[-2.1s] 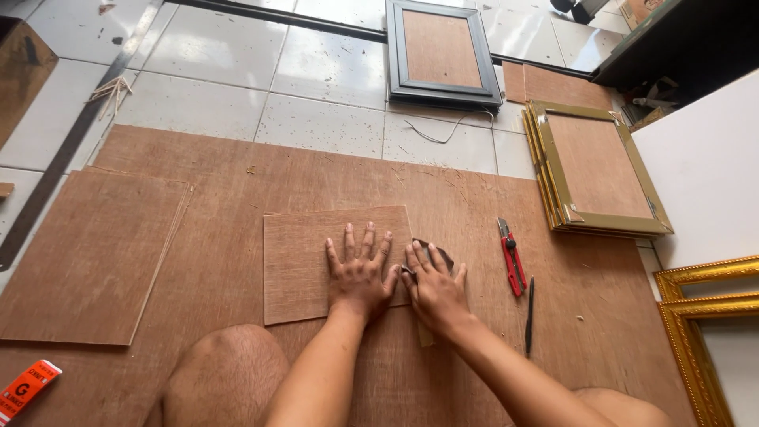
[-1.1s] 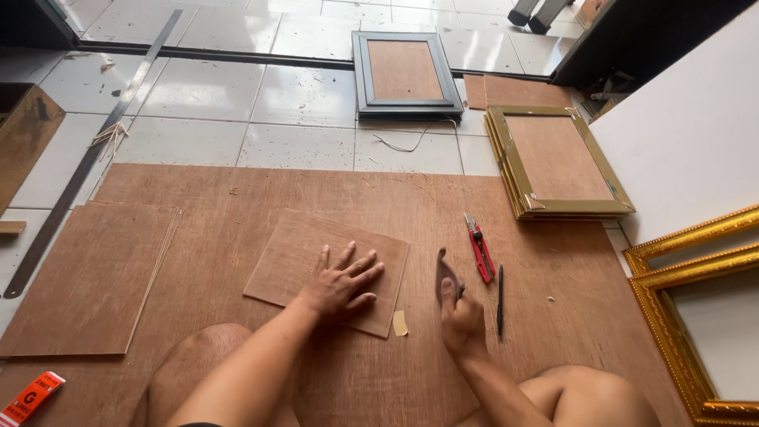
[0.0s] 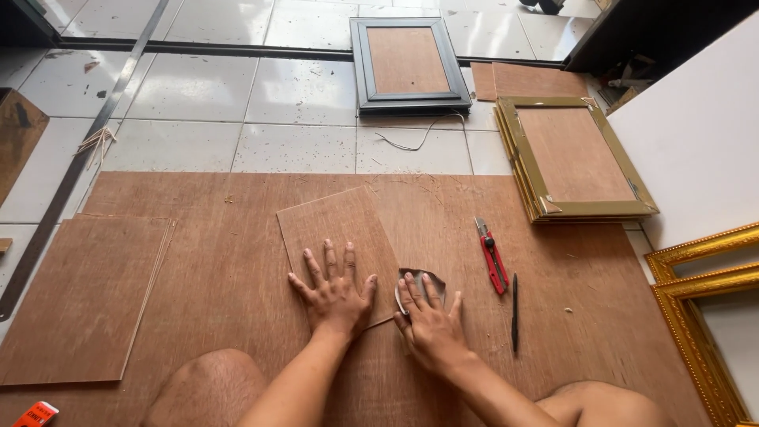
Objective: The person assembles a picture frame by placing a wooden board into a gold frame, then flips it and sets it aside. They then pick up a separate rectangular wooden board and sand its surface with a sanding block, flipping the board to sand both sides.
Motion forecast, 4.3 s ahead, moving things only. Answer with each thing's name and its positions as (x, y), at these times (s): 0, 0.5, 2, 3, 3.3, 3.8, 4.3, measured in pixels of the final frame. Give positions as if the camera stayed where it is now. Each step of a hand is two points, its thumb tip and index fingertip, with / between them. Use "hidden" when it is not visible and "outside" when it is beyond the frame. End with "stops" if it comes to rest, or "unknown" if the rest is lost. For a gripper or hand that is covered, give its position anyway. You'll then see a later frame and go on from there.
small rectangular plywood board: (342, 263) (343, 263) (360, 261) stops
dark folded sandpaper: (421, 288) (421, 290) (408, 215) (408, 224) (407, 215) (402, 216) (405, 205)
left hand: (376, 278)/(350, 244) (378, 278)/(351, 243) (381, 288)/(368, 249) stops
right hand: (394, 314)/(401, 282) (396, 315)/(400, 282) (386, 226)/(390, 208) (388, 241)/(392, 220) (385, 231)/(388, 211) (379, 218)/(389, 198) (380, 215)/(388, 196)

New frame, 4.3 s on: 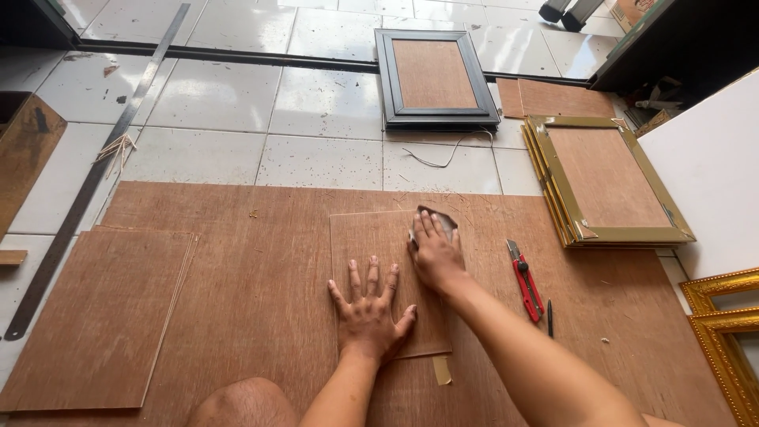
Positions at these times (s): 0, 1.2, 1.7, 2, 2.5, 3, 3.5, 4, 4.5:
dark folded sandpaper: (434, 225) (441, 251) (463, 347) (436, 256) (448, 285) (446, 277) (442, 261) (461, 332) (430, 218)
right hand: (409, 236)/(416, 215) (421, 273)/(420, 244) (435, 356)/(435, 322) (420, 261)/(421, 235) (437, 308)/(425, 275) (424, 296)/(425, 266) (422, 285)/(420, 255) (443, 349)/(442, 318) (409, 227)/(409, 209)

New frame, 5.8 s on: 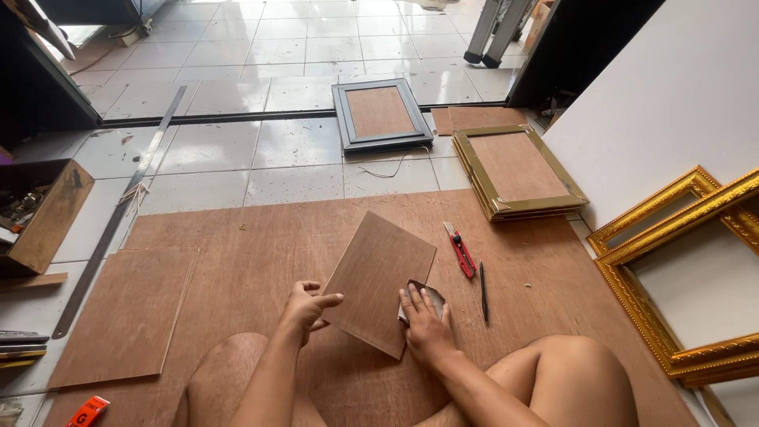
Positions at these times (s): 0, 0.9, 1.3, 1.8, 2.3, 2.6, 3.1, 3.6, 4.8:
small rectangular plywood board: (379, 282) (376, 300) (370, 295) (368, 287) (368, 279) (365, 278) (382, 291) stops
dark folded sandpaper: (422, 300) (412, 288) (406, 284) (392, 287) (372, 284) (403, 282) (430, 278) (428, 267) (415, 265)
left hand: (342, 297)/(319, 285) (334, 264)/(342, 250) (331, 261)/(314, 246) (321, 263)/(303, 252) (323, 255)/(304, 242) (331, 255)/(317, 244) (348, 259)/(336, 246) stops
right hand: (411, 325)/(401, 290) (390, 294)/(398, 273) (384, 287)/(390, 269) (368, 296)/(373, 274) (351, 299)/(350, 274) (377, 285)/(387, 267) (404, 271)/(417, 260) (404, 260)/(417, 251) (392, 264)/(405, 254)

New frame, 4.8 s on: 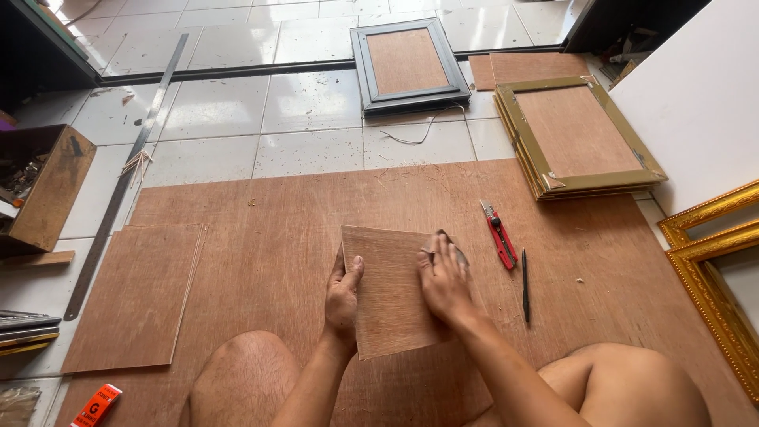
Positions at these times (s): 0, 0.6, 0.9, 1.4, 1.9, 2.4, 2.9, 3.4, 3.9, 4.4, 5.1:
small rectangular plywood board: (406, 289) (409, 288) (405, 290) (410, 286) (411, 286) (413, 288) (413, 286) (413, 285) (408, 286) (405, 287) (392, 269)
dark folded sandpaper: (445, 250) (429, 244) (442, 244) (413, 243) (397, 246) (396, 251) (401, 248) (421, 244) (444, 243) (443, 240) (404, 259)
left hand: (364, 257)/(354, 230) (364, 253)/(355, 227) (363, 255)/(354, 228) (363, 252)/(356, 225) (364, 252)/(359, 227) (365, 254)/(360, 228) (366, 256)/(360, 229) (366, 251)/(358, 224) (364, 252)/(358, 225) (364, 253)/(357, 224) (341, 245)/(322, 226)
right hand: (417, 250)/(433, 236) (405, 247)/(414, 230) (419, 243)/(431, 231) (389, 258)/(397, 231) (377, 267)/(379, 236) (371, 278)/(379, 241) (374, 271)/(384, 238) (393, 258)/(406, 232) (426, 247)/(439, 235) (432, 245)/(444, 234) (383, 278)/(387, 255)

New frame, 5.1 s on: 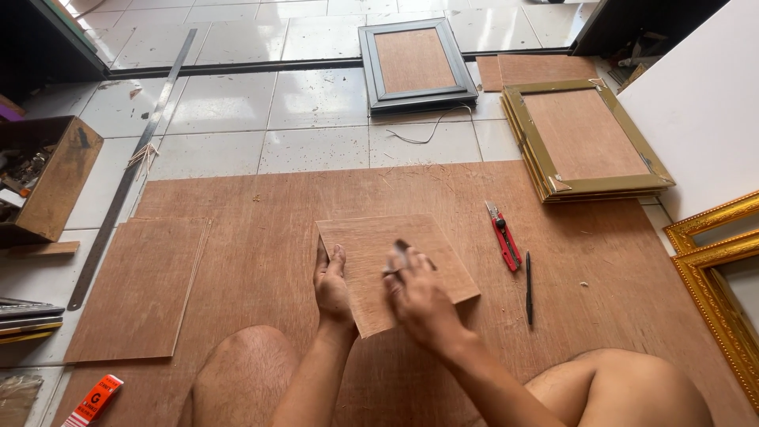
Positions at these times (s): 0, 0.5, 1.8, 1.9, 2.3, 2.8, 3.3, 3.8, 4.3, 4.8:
small rectangular plywood board: (395, 269) (379, 260) (371, 252) (367, 248) (368, 248) (370, 249) (366, 260) (402, 281) (414, 286) (420, 287)
dark folded sandpaper: (407, 260) (422, 261) (377, 276) (403, 255) (380, 274) (393, 274) (388, 272) (401, 262) (413, 249) (436, 229)
left hand: (344, 244)/(326, 225) (323, 249)/(315, 227) (317, 269)/(294, 246) (315, 270)/(295, 252) (315, 270)/(301, 264) (316, 271)/(305, 265) (325, 250)/(290, 224) (357, 253)/(334, 224) (375, 260)/(354, 223) (381, 261)/(381, 237)
right hand: (385, 278)/(390, 255) (399, 273)/(412, 253) (352, 322)/(349, 279) (380, 295)/(383, 251) (353, 322)/(351, 279) (364, 318)/(366, 272) (363, 305)/(364, 270) (366, 290)/(382, 253) (378, 273)/(399, 239) (410, 249)/(427, 213)

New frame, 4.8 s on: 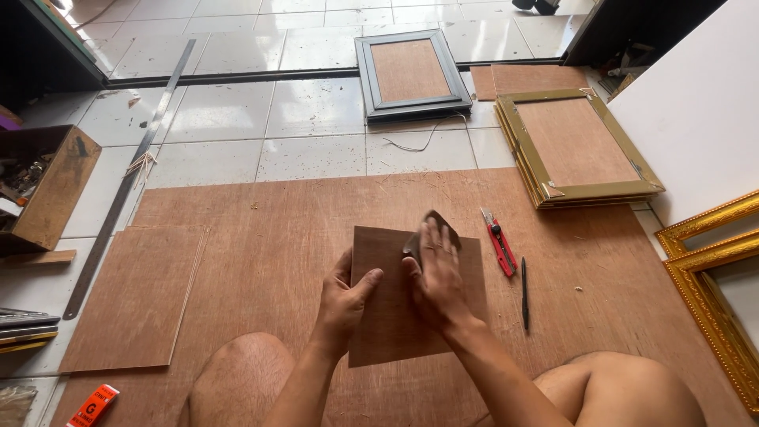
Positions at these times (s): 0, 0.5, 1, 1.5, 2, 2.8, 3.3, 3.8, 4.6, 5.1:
small rectangular plywood board: (417, 294) (420, 298) (421, 299) (404, 287) (400, 285) (380, 270) (379, 270) (360, 236) (381, 275) (383, 242)
dark folded sandpaper: (433, 236) (464, 236) (471, 234) (424, 255) (435, 263) (394, 270) (380, 275) (459, 253) (458, 254) (452, 248)
left hand: (379, 269)/(378, 245) (388, 275)/(388, 244) (387, 274)/(388, 245) (369, 259)/(355, 231) (354, 252)/(347, 233) (323, 258)/(313, 239) (318, 257)/(320, 250) (300, 252)/(299, 242) (322, 239)/(327, 240) (354, 261)/(374, 259)
right hand: (408, 256)/(424, 221) (446, 245)/(442, 234) (448, 246)/(459, 222) (390, 279)/(411, 246) (399, 272)/(419, 253) (369, 293)/(376, 261) (352, 312)/(362, 275) (467, 251)/(460, 249) (439, 262)/(453, 250) (450, 261)/(449, 251)

